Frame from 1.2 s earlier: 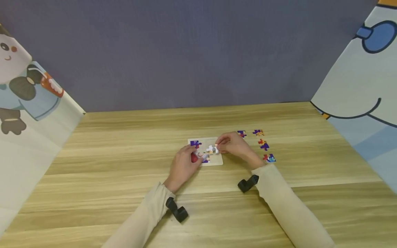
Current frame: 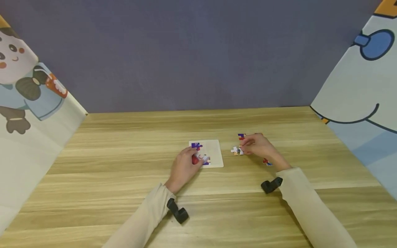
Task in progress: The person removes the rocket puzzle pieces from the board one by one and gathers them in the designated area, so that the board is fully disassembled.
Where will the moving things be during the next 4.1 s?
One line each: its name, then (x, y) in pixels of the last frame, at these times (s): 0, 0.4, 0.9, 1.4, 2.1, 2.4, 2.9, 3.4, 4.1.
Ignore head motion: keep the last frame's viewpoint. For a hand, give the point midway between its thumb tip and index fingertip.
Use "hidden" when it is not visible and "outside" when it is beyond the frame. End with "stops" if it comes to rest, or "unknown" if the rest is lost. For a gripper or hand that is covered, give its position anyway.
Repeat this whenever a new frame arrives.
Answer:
white and orange puzzle piece: (238, 150) (244, 149) stops
right hand: (244, 148) (251, 147) (254, 146) (253, 146) (250, 145) (244, 146) (229, 148) (217, 152) (208, 159)

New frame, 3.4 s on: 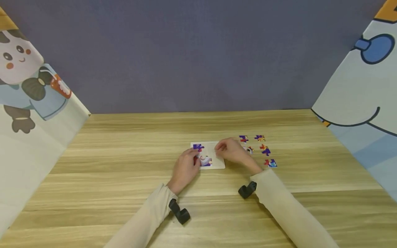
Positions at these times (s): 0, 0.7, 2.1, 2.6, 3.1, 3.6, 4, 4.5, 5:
white and purple puzzle piece: (207, 163) (206, 163) (214, 160) (227, 160) (240, 161) (250, 163) (252, 162) stops
right hand: (219, 153) (209, 160) (217, 155) (230, 156) (244, 157) (252, 159) (254, 158) (254, 157) (246, 155)

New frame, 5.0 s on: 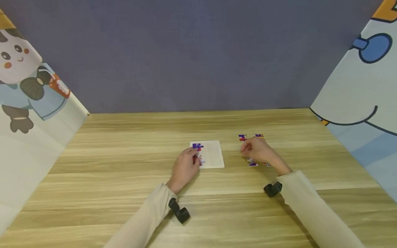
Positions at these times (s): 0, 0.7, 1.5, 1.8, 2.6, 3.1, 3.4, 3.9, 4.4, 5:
purple corner puzzle piece: (197, 146) (197, 146) (197, 146) (198, 146) (198, 147) (198, 146) (197, 146) (197, 146) (210, 142) (223, 138)
right hand: (245, 154) (224, 152) (205, 149) (204, 149) (204, 150) (203, 147) (202, 144) (203, 143) (214, 140) (228, 136)

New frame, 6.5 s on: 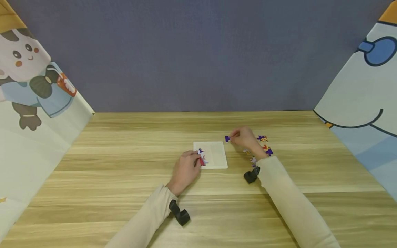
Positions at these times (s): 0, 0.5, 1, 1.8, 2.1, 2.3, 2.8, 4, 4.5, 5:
white, purple and red puzzle piece: (201, 154) (201, 154) (201, 154) (200, 153) (200, 152) (200, 152) (207, 152) (232, 150) stops
right hand: (233, 139) (219, 144) (208, 149) (202, 152) (202, 151) (202, 151) (210, 149) (234, 147) stops

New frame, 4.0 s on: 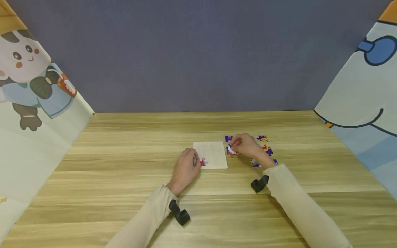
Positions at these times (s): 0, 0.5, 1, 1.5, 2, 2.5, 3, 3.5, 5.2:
red corner puzzle piece: (202, 163) (202, 163) (202, 163) (202, 163) (202, 163) (202, 163) (200, 163) (200, 163) (232, 161)
right hand: (234, 147) (236, 148) (232, 148) (222, 151) (212, 158) (205, 162) (205, 163) (206, 161) (238, 159)

